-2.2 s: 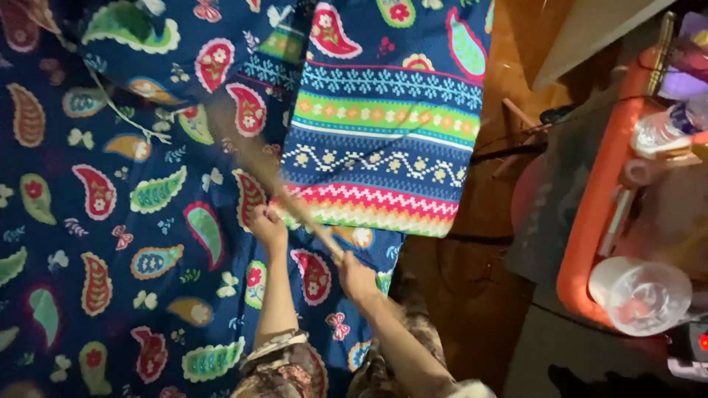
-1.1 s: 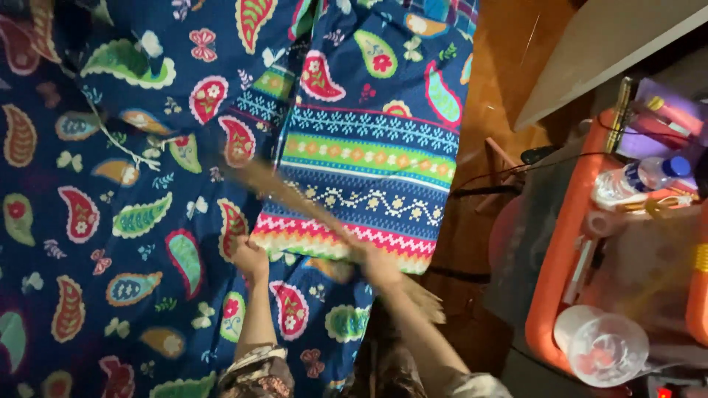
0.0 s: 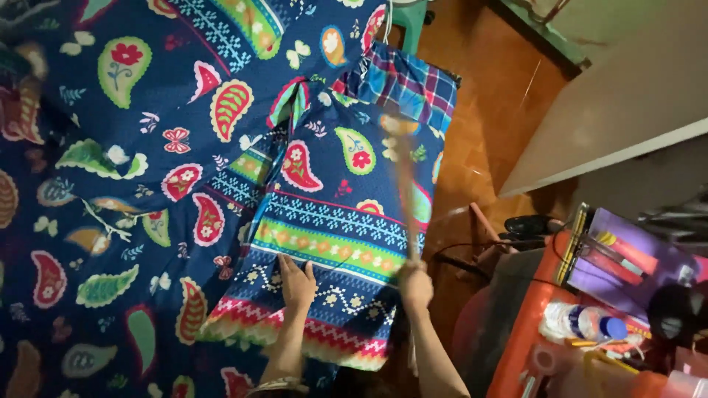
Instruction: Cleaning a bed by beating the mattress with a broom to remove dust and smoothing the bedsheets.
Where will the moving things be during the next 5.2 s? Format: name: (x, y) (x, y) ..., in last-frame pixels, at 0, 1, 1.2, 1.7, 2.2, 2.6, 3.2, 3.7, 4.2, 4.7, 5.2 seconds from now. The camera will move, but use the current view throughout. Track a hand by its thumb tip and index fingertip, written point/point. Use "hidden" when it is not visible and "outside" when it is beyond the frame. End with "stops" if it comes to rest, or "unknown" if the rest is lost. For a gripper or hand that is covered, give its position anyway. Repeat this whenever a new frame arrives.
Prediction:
stick broom: (408, 216) (495, 167) (505, 137) outside outside (270, 118) (158, 269) (99, 178) (68, 319) (47, 193) (10, 366)
blue paisley pillow with striped border: (337, 227) (335, 235) (318, 177) outside (190, 18) (190, 18) (190, 18) (190, 18) (190, 18) hidden hidden
left hand: (308, 260)/(285, 255) (246, 213)/(241, 216) (191, 162)/(186, 165) outside (225, 121)/(198, 99) (265, 263)/(245, 252) (232, 333)/(199, 331) (150, 319)/(124, 323) (126, 319)/(102, 330) (97, 344)/(92, 353) (116, 389)/outside
right hand: (409, 262)/(418, 271) (440, 239)/(448, 240) (438, 208)/(441, 210) (314, 30)/(321, 52) (287, 67)/(292, 71) (320, 175)/(327, 167) (227, 280)/(225, 270) (141, 207)/(153, 203) (135, 296)/(141, 294) (88, 222)/(64, 200) (98, 326)/(90, 332)

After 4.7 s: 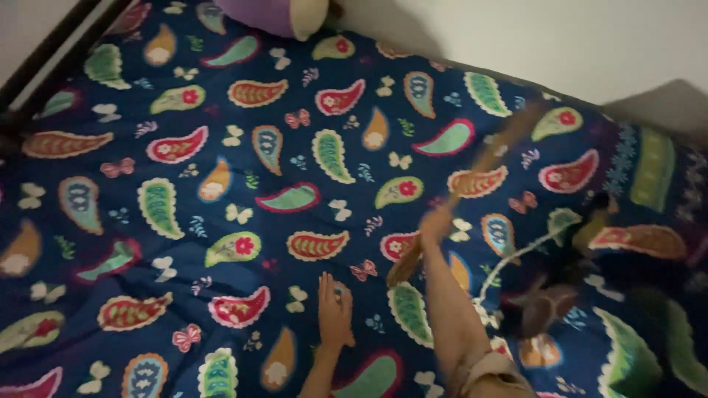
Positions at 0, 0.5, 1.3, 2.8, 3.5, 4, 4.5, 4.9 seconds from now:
stick broom: (467, 182) (317, 207) (242, 213) (246, 112) (251, 113) (217, 179) (230, 184) (224, 324)
left hand: (344, 288)/(330, 272) (297, 307)/(285, 289) (276, 329)/(258, 312) (245, 303)/(220, 288) (241, 302)/(218, 288) (238, 295)/(216, 281) (229, 303)/(216, 285) (225, 397)/(212, 380)
right hand: (440, 215)/(460, 195) (355, 271)/(347, 262) (294, 239)/(297, 234) (277, 157)/(282, 144) (291, 159)/(297, 150) (276, 208)/(264, 200) (279, 232)/(279, 224) (304, 336)/(289, 317)

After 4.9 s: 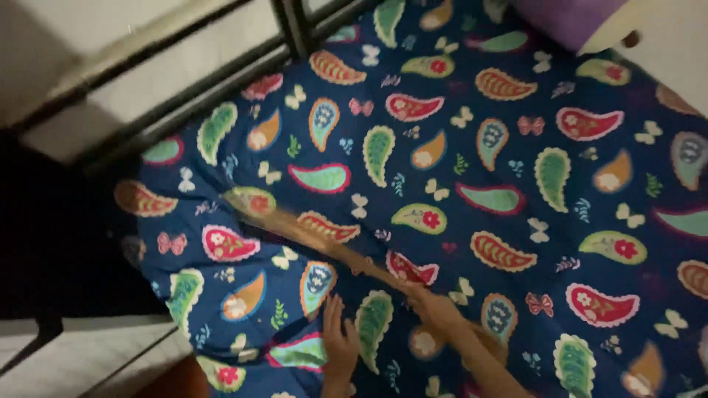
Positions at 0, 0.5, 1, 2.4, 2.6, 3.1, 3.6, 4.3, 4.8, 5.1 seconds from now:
stick broom: (352, 260) (402, 321) (445, 336) outside outside outside (523, 331) (522, 225) (407, 196) (374, 182)
left hand: (345, 318)/(341, 297) outside/(373, 380) outside outside outside outside outside (356, 358)/(351, 334) (343, 339)/(331, 314) (327, 344)/(317, 323)
right hand: (415, 309)/(407, 285) (432, 380)/(430, 370) (451, 367)/(453, 366) outside outside outside (508, 378)/(513, 385) (498, 263)/(510, 258) (431, 261)/(436, 252) (376, 212)/(378, 199)

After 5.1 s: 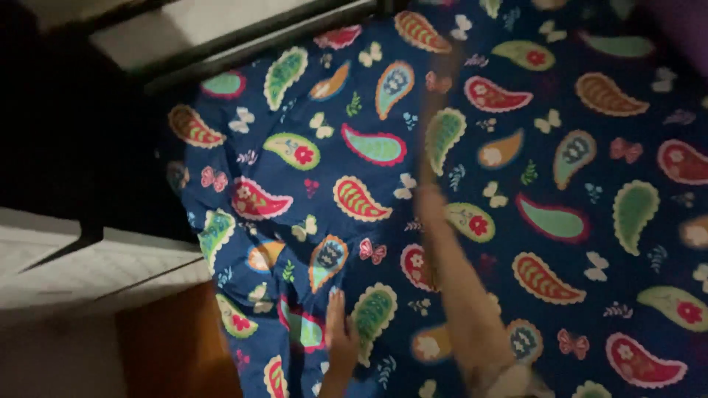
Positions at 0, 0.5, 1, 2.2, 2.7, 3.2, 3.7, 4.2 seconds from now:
stick broom: (427, 166) (423, 161) (291, 241) (458, 130) (317, 207) (316, 234) (572, 162) (546, 110)
left hand: (345, 316)/(340, 293) (330, 323)/(324, 300) (322, 334)/(316, 311) (321, 332)/(308, 300) (332, 328)/(325, 304) (356, 289)/(353, 267) (425, 260)/(414, 232) (427, 269)/(416, 240)
right hand: (421, 198)/(426, 184) (429, 225)/(426, 214) (333, 269)/(337, 251) (429, 160)/(437, 159) (377, 245)/(375, 244) (376, 263)/(362, 247) (535, 192)/(542, 197) (527, 172)/(536, 161)

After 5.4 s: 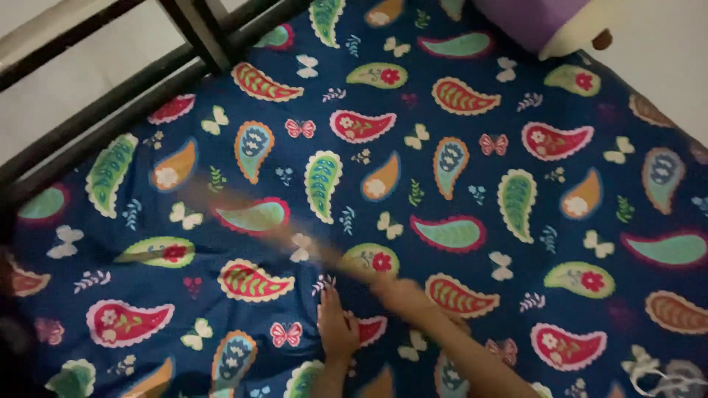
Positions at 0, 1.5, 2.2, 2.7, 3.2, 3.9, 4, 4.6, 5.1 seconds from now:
stick broom: (326, 254) (478, 160) (489, 156) (387, 173) (279, 251) (242, 329) (295, 267) (341, 363) outside
left hand: (351, 314)/(333, 285) (336, 315)/(324, 289) (342, 314)/(329, 288) (345, 312)/(332, 287) (335, 309)/(321, 286) outside outside outside outside
right hand: (379, 289)/(385, 287) (454, 189)/(455, 188) (480, 210)/(487, 209) (420, 227)/(421, 228) (346, 271)/(340, 261) (302, 339)/(298, 327) (340, 322)/(337, 311) outside/(397, 397) outside

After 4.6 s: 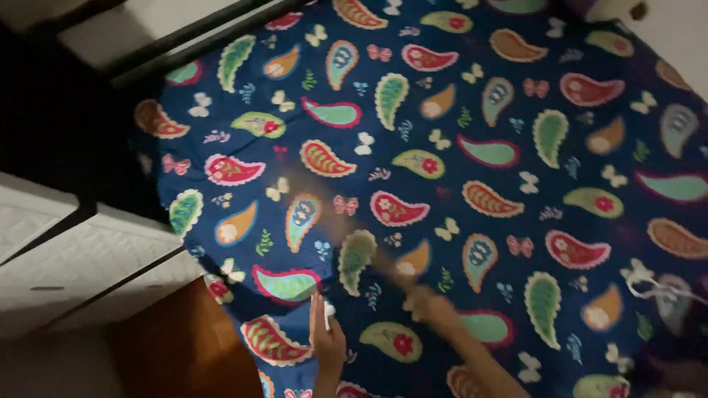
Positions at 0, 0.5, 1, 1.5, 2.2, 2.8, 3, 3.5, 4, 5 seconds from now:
stick broom: (374, 260) (362, 317) (483, 314) (557, 368) outside (354, 391) (355, 382) (300, 315) (357, 219) (331, 145)
left hand: (328, 315)/(321, 294) (357, 379)/(353, 355) outside outside outside outside outside (329, 376)/(318, 350) (325, 318)/(317, 300) (307, 320)/(294, 299)
right hand: (416, 298)/(417, 295) (412, 370)/(416, 358) (493, 371)/(485, 365) outside outside outside outside (353, 368)/(362, 361) (375, 268)/(373, 256) (343, 193)/(346, 194)

